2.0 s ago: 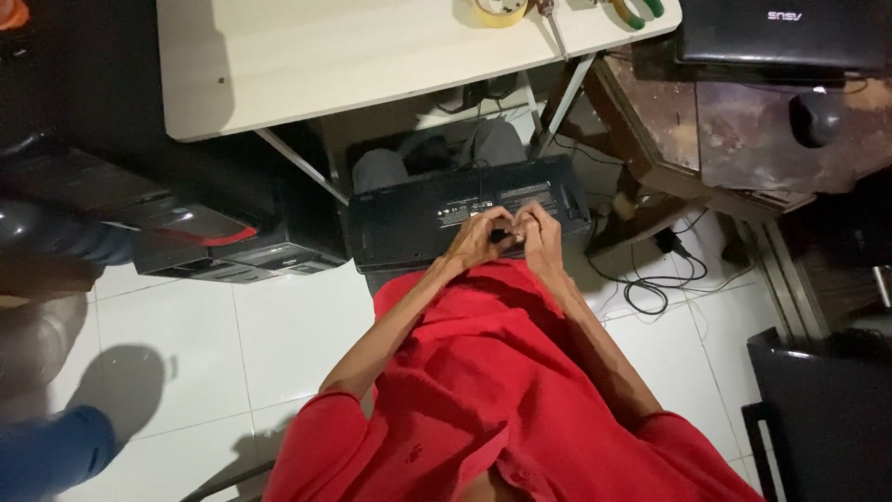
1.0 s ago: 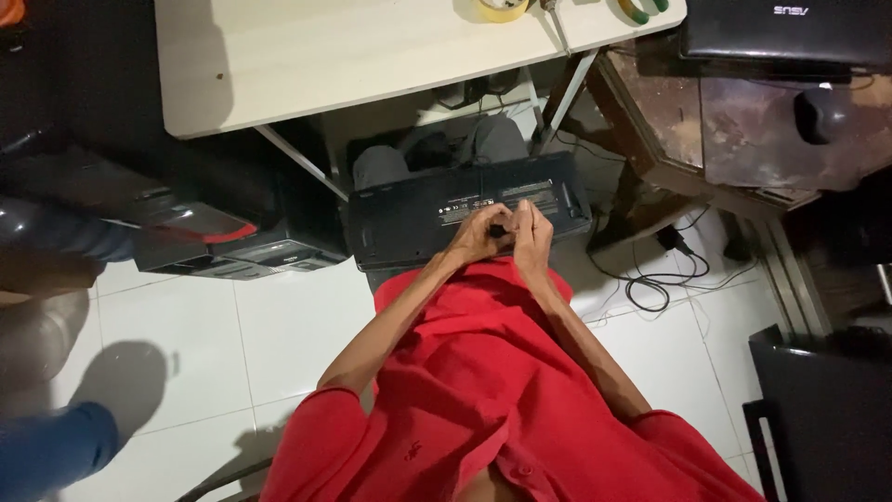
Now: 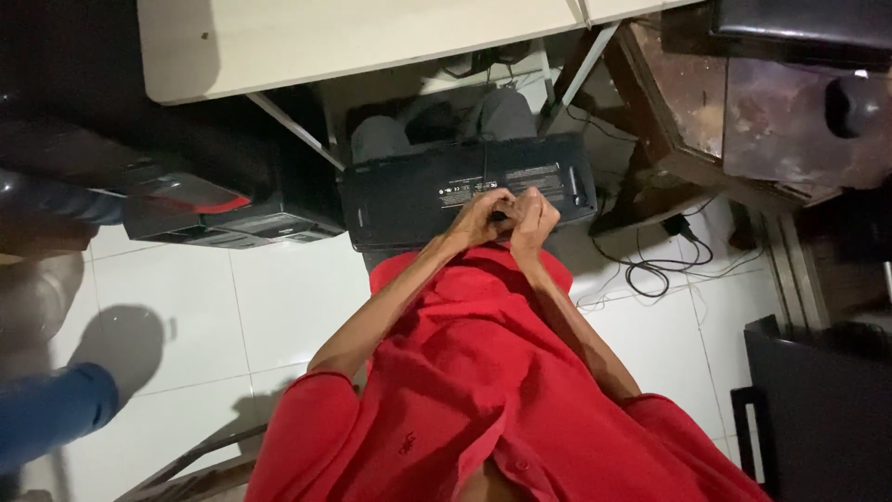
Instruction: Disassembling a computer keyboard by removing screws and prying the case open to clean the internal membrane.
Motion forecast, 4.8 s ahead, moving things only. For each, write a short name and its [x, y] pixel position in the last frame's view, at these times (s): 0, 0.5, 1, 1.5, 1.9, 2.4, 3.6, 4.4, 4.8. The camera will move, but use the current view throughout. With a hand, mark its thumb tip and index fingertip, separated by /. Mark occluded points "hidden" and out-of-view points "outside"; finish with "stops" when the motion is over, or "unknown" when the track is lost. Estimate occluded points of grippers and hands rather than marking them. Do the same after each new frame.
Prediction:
left hand: [513, 225]/[514, 208] [512, 226]/[514, 205] [511, 226]/[513, 210] [511, 233]/[511, 226] [511, 217]/[517, 198] [512, 208]/[514, 208] [519, 212]/[521, 201] [521, 210]/[521, 212] [522, 207]/[520, 213]
right hand: [535, 187]/[522, 220] [532, 187]/[518, 222] [527, 190]/[525, 226] [514, 199]/[531, 228] [526, 181]/[513, 206] [527, 177]/[514, 205] [529, 178]/[529, 209] [522, 177]/[535, 209] [540, 167]/[529, 199]

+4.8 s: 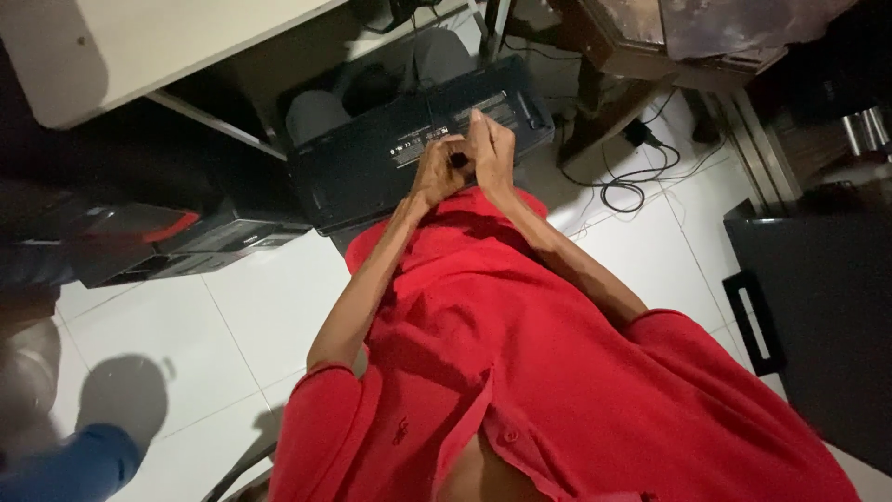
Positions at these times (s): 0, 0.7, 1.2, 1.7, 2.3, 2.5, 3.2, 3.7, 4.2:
right hand: [479, 115]/[476, 151] [467, 116]/[473, 151] [463, 118]/[480, 157] [465, 114]/[461, 149] [458, 123]/[462, 142] [451, 143]/[460, 137] [457, 159]/[461, 141] [459, 151]/[455, 136] [464, 151]/[456, 136]

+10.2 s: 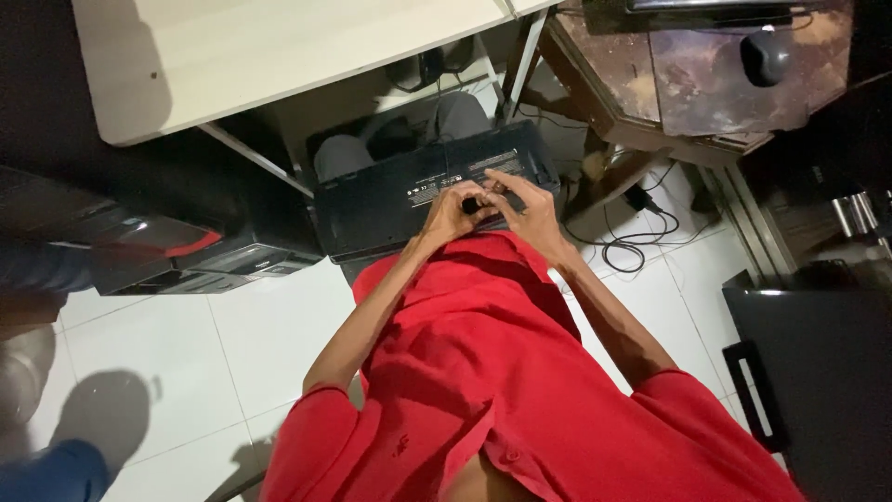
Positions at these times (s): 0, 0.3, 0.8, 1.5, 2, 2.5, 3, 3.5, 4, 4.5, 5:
left hand: [490, 212]/[486, 204] [487, 216]/[481, 211] [488, 212]/[482, 206] [484, 212]/[483, 199] [487, 214]/[480, 204] [489, 212]/[484, 201] [489, 211]/[489, 205] [485, 203]/[482, 204] [484, 200]/[480, 195] [481, 195]/[482, 185] [486, 207]/[482, 202]
right hand: [487, 194]/[485, 171] [483, 200]/[487, 184] [486, 203]/[491, 185] [478, 200]/[481, 184] [483, 196]/[481, 173] [486, 193]/[484, 172] [486, 191]/[484, 169] [491, 179]/[491, 155] [501, 169]/[506, 144] [495, 175]/[505, 156] [484, 193]/[493, 181]

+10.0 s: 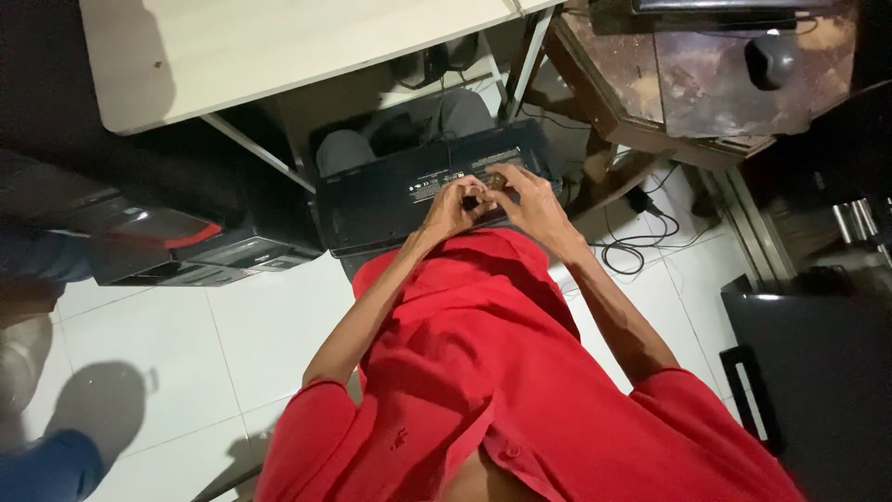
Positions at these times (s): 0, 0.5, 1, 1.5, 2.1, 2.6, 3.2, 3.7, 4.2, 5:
black computer keyboard: [438, 187] [438, 187] [438, 187] [438, 187] [438, 187] [438, 187] [438, 187] [438, 187] [439, 182] [316, 88]
left hand: [488, 210]/[485, 205] [489, 210]/[484, 207] [490, 208]/[491, 201] [487, 206]/[491, 201] [496, 210]/[493, 199] [494, 204]/[493, 199] outside outside [342, 197]/[327, 207] [164, 141]/[165, 135]
right hand: [489, 196]/[486, 169] [491, 197]/[481, 168] [488, 189]/[482, 169] [487, 190]/[485, 166] [489, 185]/[489, 162] [492, 180]/[493, 156] [539, 154]/[549, 122] [549, 150]/[549, 127] [549, 152]/[566, 153] [492, 54]/[493, 67]

